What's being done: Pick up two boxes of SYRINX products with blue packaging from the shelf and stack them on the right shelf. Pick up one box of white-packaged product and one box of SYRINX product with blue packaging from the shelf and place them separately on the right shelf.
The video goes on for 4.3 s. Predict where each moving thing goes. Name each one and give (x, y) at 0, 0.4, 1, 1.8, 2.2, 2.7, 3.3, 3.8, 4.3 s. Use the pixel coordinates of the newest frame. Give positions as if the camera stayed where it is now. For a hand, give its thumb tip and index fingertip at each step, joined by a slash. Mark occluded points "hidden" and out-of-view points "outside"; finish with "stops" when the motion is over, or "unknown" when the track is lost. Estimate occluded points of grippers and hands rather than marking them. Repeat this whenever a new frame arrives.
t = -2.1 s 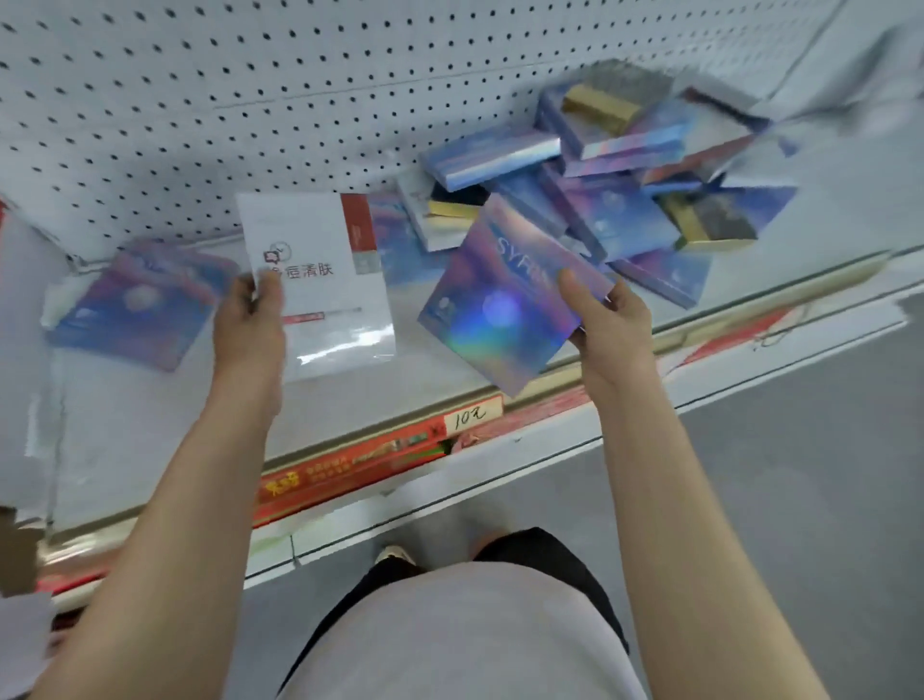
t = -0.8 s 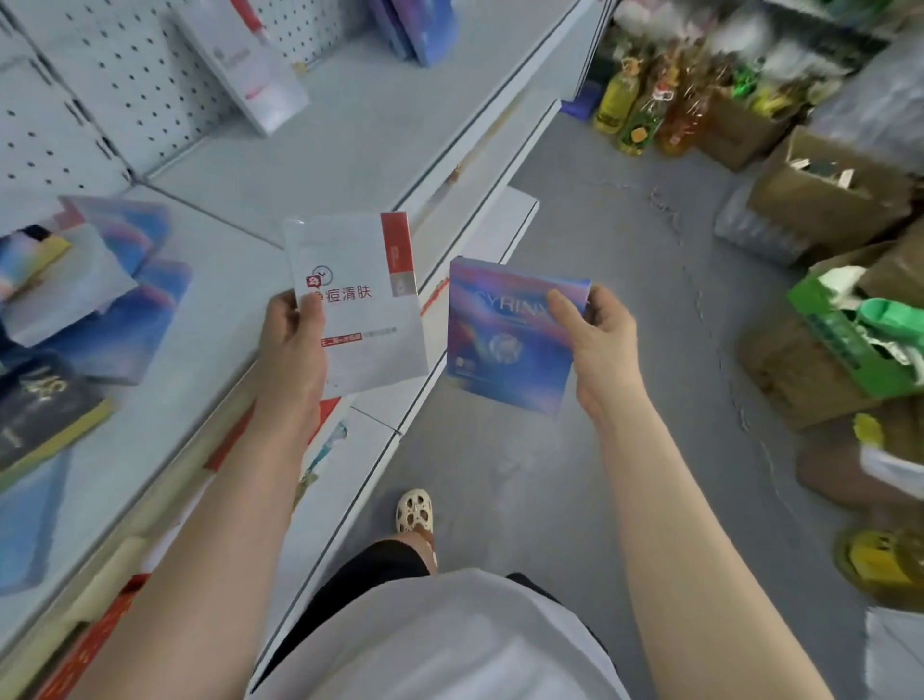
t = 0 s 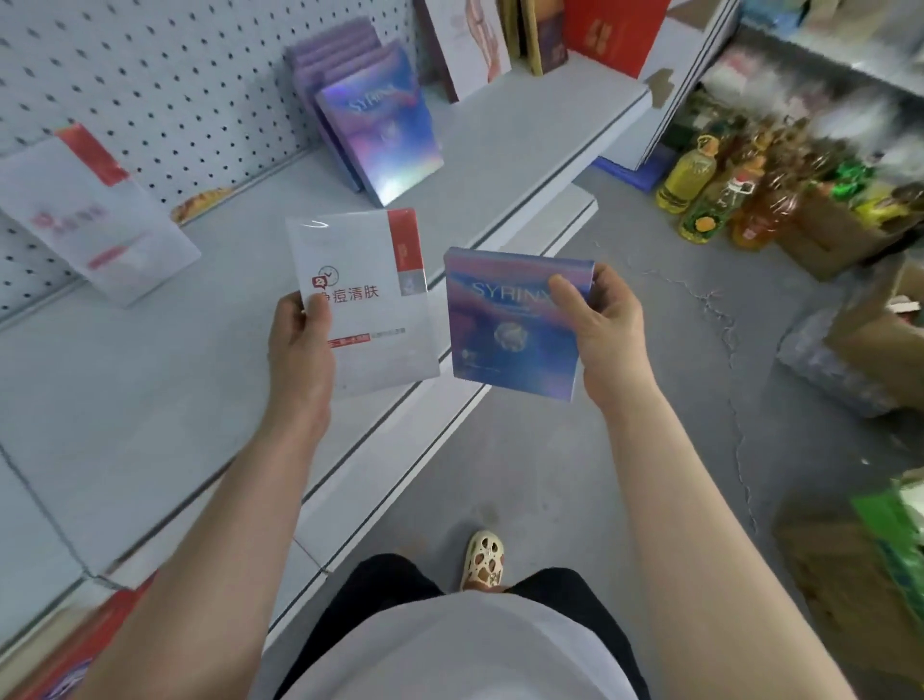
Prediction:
white box with red corner: (365, 300) (324, 237) (313, 227) (292, 245) (138, 265) (110, 258) (105, 254) (121, 252) (121, 252)
blue holographic SYRINX box: (517, 323) (465, 178) (390, 149) (393, 150) (393, 150) (393, 150) (393, 150) (393, 150) hidden
left hand: (318, 293)/(327, 300) (287, 219)/(299, 230) (289, 203)/(299, 203) (266, 236)/(258, 236) (146, 310)/(106, 306) (123, 312)/(74, 301) (102, 311)/(61, 299) (97, 487)/(65, 471) outside
right hand: (551, 277)/(558, 290) (488, 122)/(494, 129) (389, 86)/(396, 72) (275, 148)/(262, 134) (97, 176)/(86, 159) (89, 199)/(49, 168) (99, 211)/(43, 155) (161, 352)/(130, 339) outside

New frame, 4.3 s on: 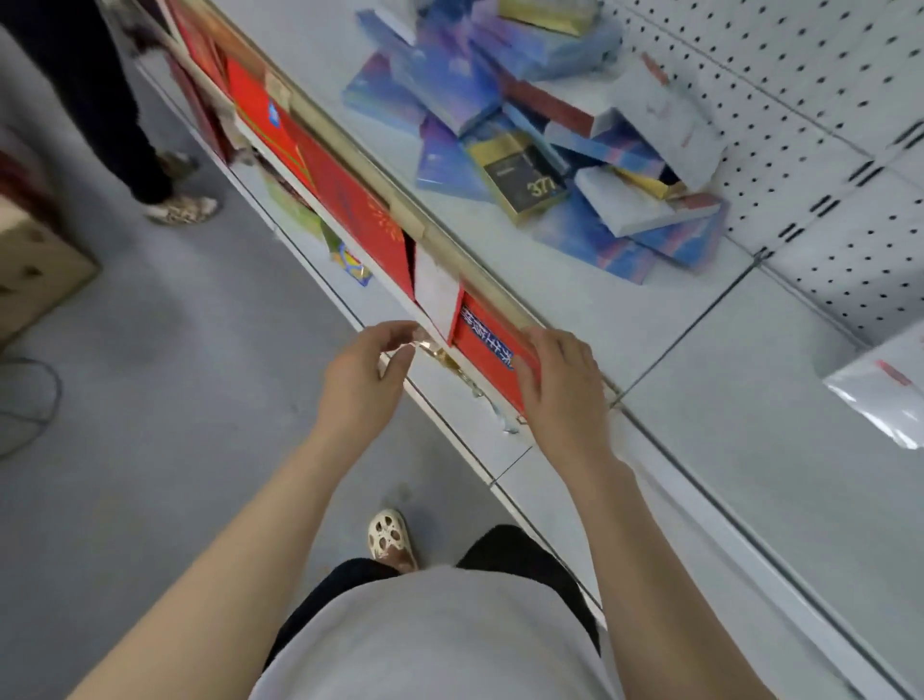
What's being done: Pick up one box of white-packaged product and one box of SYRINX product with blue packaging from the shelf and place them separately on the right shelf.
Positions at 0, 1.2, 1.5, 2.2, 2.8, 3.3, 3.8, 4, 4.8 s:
left hand: (405, 350)/(418, 328) outside outside outside/(328, 2) outside outside outside outside outside
right hand: (522, 357)/(529, 337) (333, 6)/outside (351, 15)/(383, 7) outside outside outside outside outside outside

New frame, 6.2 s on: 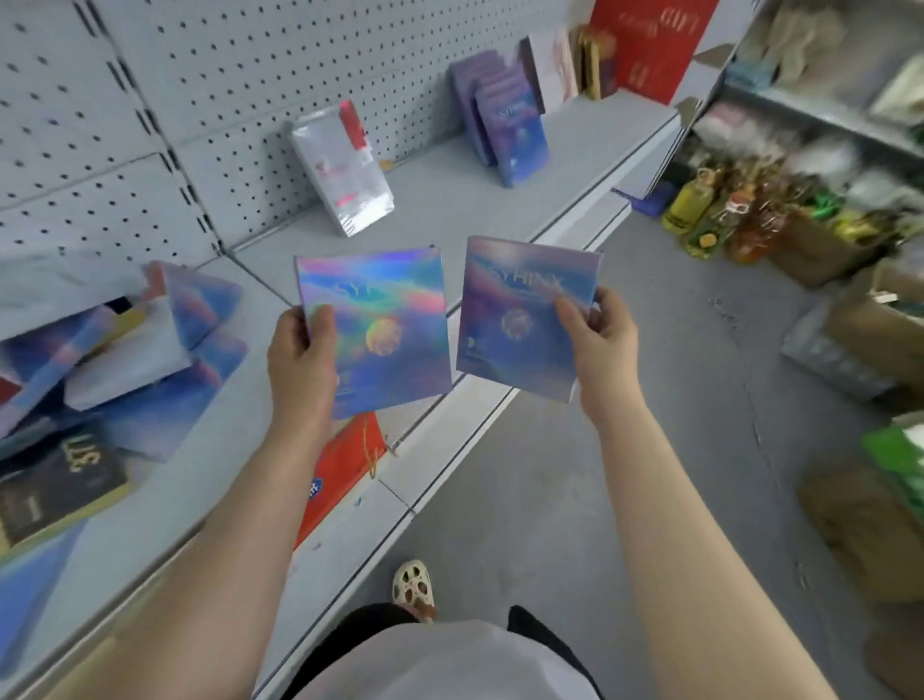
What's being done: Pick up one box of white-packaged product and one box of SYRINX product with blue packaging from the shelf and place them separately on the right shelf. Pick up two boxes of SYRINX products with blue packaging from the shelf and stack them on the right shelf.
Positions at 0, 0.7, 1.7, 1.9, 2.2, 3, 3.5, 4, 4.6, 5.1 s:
blue holographic SYRINX box: (377, 331) (504, 183) (518, 144) (537, 146) (550, 140) (535, 147) (539, 141) stops
blue holographic SYRINX box: (525, 318) (609, 158) (534, 129) (544, 122) (548, 82) (548, 82) (548, 82) hidden hidden hidden
left hand: (322, 308)/(326, 322) (477, 161)/(485, 169) (502, 133)/(507, 138) (525, 135)/(527, 142) (545, 129)/(538, 134) (537, 165)/(512, 150) (533, 223)/(516, 211) (508, 522)/(484, 515) outside outside
right hand: (560, 301)/(566, 302) (632, 143)/(635, 142) (540, 122)/(540, 107) (547, 99)/(545, 71) (560, 120)/(545, 100) (548, 121)/(535, 98) (537, 171)/(520, 170) (477, 397)/(457, 402) outside outside

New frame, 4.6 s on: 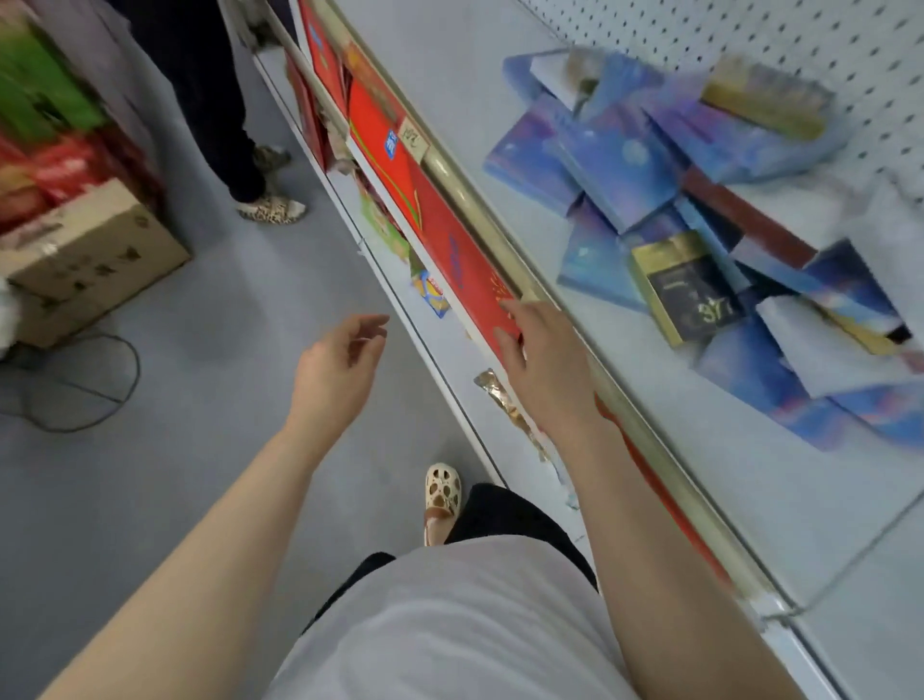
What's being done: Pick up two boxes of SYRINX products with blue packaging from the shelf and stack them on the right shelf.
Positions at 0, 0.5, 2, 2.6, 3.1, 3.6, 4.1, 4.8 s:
black and gold 377 box: hidden (581, 37) outside outside (496, 17) (547, 301) (805, 585) outside
white box with red corner: (560, 77) (560, 77) (542, 42) (519, 44) (531, 130) (522, 481) outside outside
left hand: (374, 338)/(385, 318) (440, 128)/(453, 116) (472, 23)/(480, 22) (460, 14)/(474, 10) (515, 43)/(520, 43) (573, 301)/(584, 301) (809, 552)/(810, 547) outside
right hand: (505, 328)/(507, 305) (592, 113)/(615, 84) (517, 68)/(528, 72) (527, 37)/(542, 59) (543, 136)/(539, 160) (518, 533)/(512, 544) outside outside

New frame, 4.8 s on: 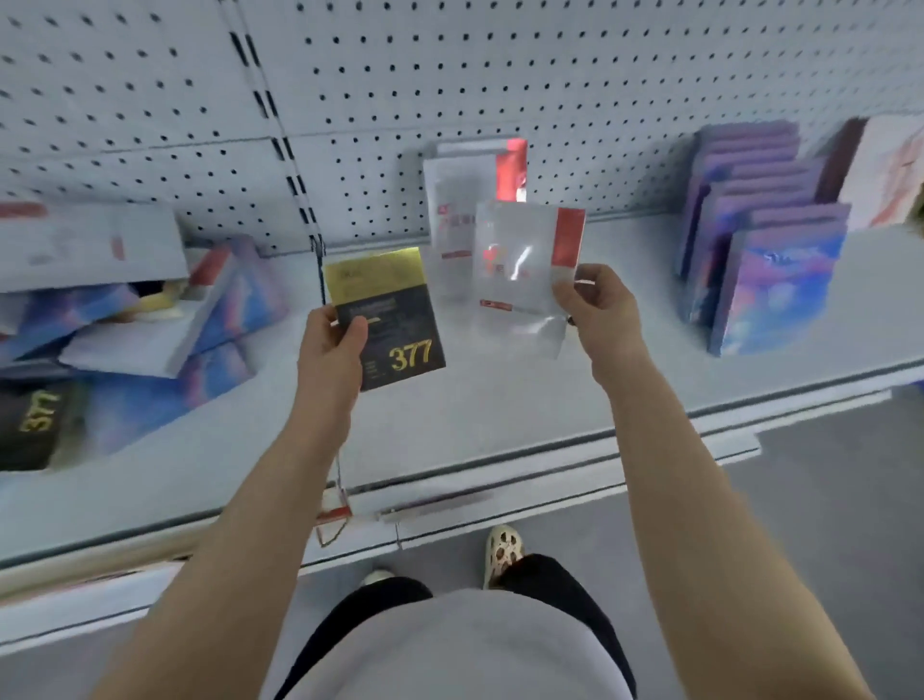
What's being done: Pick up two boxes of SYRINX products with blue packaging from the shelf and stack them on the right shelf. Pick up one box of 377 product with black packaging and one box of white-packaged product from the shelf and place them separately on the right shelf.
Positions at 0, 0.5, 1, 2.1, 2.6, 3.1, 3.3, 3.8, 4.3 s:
black and gold 377 box: (385, 318) (441, 320) (515, 316) outside outside outside outside outside hidden
white box with red corner: (525, 279) (493, 239) (495, 248) stops
left hand: (358, 320)/(358, 315) (400, 334)/(400, 321) (473, 320)/(469, 310) outside outside outside outside outside (811, 654)/(790, 629)
right hand: (559, 287)/(564, 281) (531, 233)/(530, 221) (597, 237)/(586, 224) outside outside outside outside outside (803, 493)/(776, 474)

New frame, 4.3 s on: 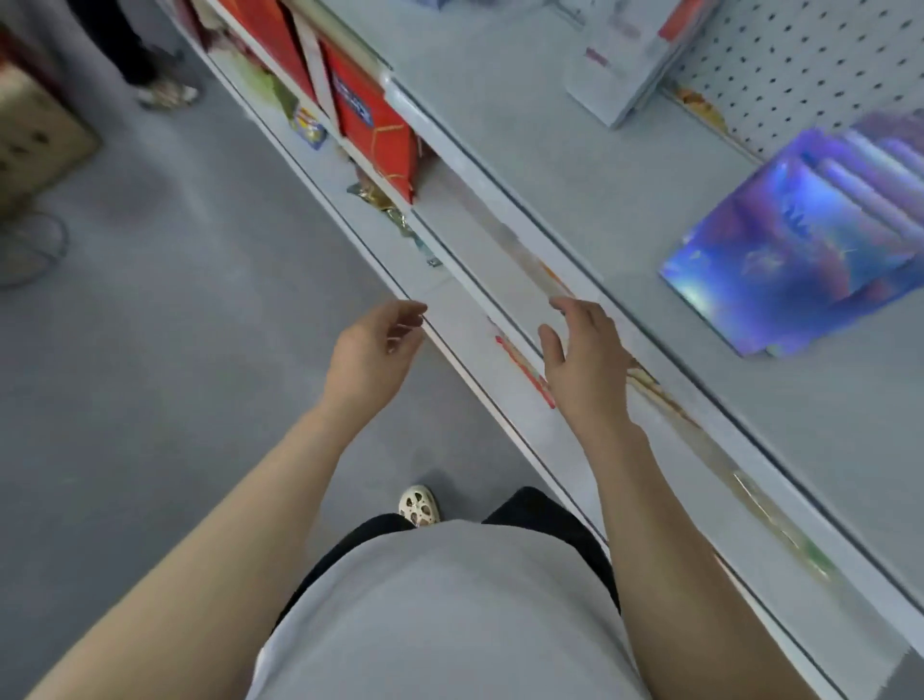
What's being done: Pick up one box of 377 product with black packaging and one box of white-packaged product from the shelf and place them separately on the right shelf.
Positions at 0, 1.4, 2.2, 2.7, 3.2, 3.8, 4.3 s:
left hand: (413, 336)/(424, 313) outside outside outside outside outside outside
right hand: (549, 329)/(555, 307) outside outside outside outside outside outside

